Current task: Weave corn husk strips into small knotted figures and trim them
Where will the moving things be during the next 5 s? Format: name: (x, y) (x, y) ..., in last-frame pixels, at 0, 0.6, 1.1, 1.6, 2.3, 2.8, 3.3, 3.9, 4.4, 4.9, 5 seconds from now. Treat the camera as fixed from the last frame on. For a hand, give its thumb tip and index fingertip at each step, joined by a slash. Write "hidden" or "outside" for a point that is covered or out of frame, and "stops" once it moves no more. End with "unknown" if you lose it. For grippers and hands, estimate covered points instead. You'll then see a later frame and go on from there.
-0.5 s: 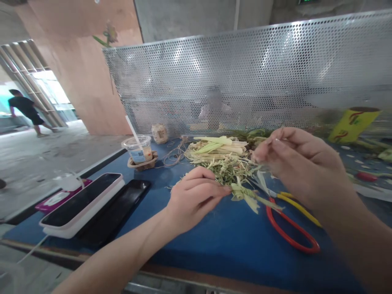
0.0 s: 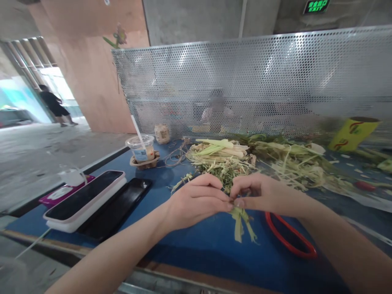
knotted corn husk figure: (239, 215) (228, 179) (226, 177) (228, 173) (224, 176) (224, 179) (225, 190) (221, 185) (222, 188) stops
left hand: (226, 208)/(234, 211) (225, 186)/(217, 171) (219, 180)/(225, 163) (219, 178)/(227, 171) (221, 178)/(219, 181) (218, 182)/(224, 167) (215, 186)/(227, 182) (212, 184)/(213, 184) (216, 184)/(216, 188) (214, 187)/(219, 189) (215, 187)/(219, 188)
right hand: (235, 205)/(232, 205) (231, 177)/(235, 182) (229, 175)/(232, 177) (231, 169)/(232, 166) (225, 174)/(225, 171) (222, 175)/(221, 176) (220, 185)/(219, 187) (220, 180)/(218, 181) (219, 183)/(217, 184) (236, 166)/(229, 155) (240, 165)/(233, 151)

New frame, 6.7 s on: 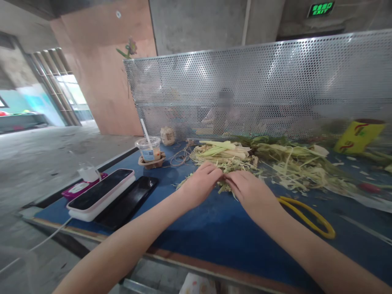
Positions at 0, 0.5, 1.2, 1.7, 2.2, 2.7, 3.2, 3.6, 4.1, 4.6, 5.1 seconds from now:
knotted corn husk figure: (224, 185) (226, 187) (225, 186) (228, 188) (232, 184) (230, 181) (225, 188) (223, 187) (225, 182) (226, 184) (229, 182)
left hand: (220, 178)/(220, 182) (223, 180)/(222, 181) (219, 178)/(222, 182) (221, 178)/(221, 186) (224, 184)/(224, 190) (224, 178)/(222, 182) (225, 180)/(222, 182) (223, 177)/(222, 183) (220, 177)/(227, 170) (218, 179)/(230, 175) (218, 178)/(225, 177)
right hand: (231, 181)/(226, 183) (230, 180)/(226, 183) (231, 180)/(225, 183) (230, 179)/(227, 178) (234, 185)/(232, 181) (233, 182)/(227, 180) (232, 188)/(217, 182) (234, 192)/(219, 187) (234, 178)/(227, 179) (238, 186)/(228, 187) (241, 176)/(234, 177)

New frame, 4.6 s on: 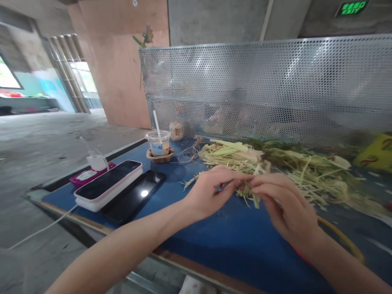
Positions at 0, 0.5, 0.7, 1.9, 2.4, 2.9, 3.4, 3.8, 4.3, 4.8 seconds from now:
knotted corn husk figure: (247, 189) (251, 188) (254, 193) (250, 191) (250, 191) (248, 192) (248, 192) (248, 194) (247, 192) (247, 189)
left hand: (238, 183)/(252, 180) (237, 181)/(246, 181) (243, 187)/(252, 188) (244, 186)/(248, 186) (242, 188)/(246, 188) (238, 185)/(242, 185) (242, 186)/(245, 185) (242, 186)/(244, 186) (240, 184)/(244, 185) (240, 183)/(242, 183)
right hand: (261, 193)/(253, 194) (265, 183)/(259, 183) (260, 182)/(259, 179) (261, 187)/(253, 180) (257, 185)/(248, 175) (254, 185)/(246, 187) (253, 187)/(249, 188) (252, 188)/(251, 186) (253, 186)/(245, 180) (254, 183)/(247, 182)

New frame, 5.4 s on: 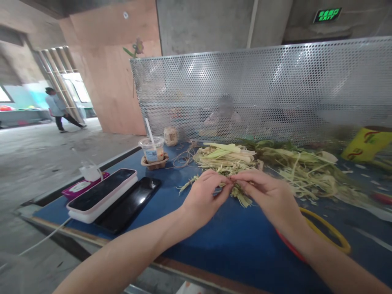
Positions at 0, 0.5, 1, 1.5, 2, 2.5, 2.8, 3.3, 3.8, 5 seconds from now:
left hand: (229, 185)/(232, 186) (229, 184)/(232, 186) (229, 182)/(233, 183) (230, 184)/(234, 187) (231, 183)/(234, 183) (230, 185)/(236, 183) (231, 186)/(238, 182) (234, 185)/(239, 190) (233, 185)/(238, 189) (227, 180)/(225, 170)
right hand: (241, 181)/(233, 179) (240, 182)/(233, 182) (240, 182)/(235, 182) (241, 182)/(243, 178) (242, 183)/(245, 178) (245, 184)/(239, 180) (245, 185)/(238, 178) (248, 194)/(245, 195) (261, 199)/(248, 202) (236, 188)/(234, 192)

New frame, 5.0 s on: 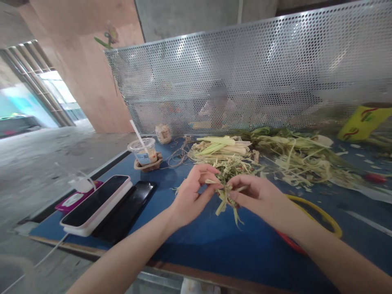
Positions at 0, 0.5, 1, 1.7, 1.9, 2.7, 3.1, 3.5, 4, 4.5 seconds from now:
knotted corn husk figure: (226, 196) (226, 196) (223, 200) (227, 195) (228, 190) (235, 187) (231, 185) (234, 185) (239, 186) (235, 178)
left hand: (218, 184)/(216, 174) (217, 185)/(215, 182) (214, 186)/(218, 183) (215, 185)/(220, 188) (214, 184)/(222, 176) (225, 190)/(228, 190) (230, 196)/(231, 192) (229, 195)/(234, 192) (234, 199)/(237, 199) (228, 189)/(217, 161)
right hand: (227, 192)/(226, 195) (232, 190)/(226, 187) (225, 194)/(227, 194) (235, 186)/(231, 190) (235, 183)/(235, 187) (242, 179)/(246, 184) (241, 186)/(238, 188) (244, 178)/(243, 182) (248, 174)/(247, 178) (245, 170)/(245, 174)

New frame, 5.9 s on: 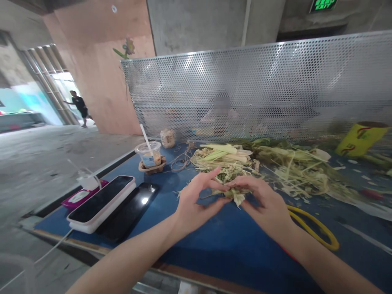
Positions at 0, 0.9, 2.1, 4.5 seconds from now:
knotted corn husk figure: (235, 194) (226, 194) (234, 205) (235, 179)
left hand: (225, 201)/(219, 168) (223, 190)/(220, 172) (224, 203)/(227, 171) unknown
right hand: (241, 196)/(233, 186) (235, 200)/(227, 187) (248, 216)/(239, 226) (241, 177)/(248, 160)

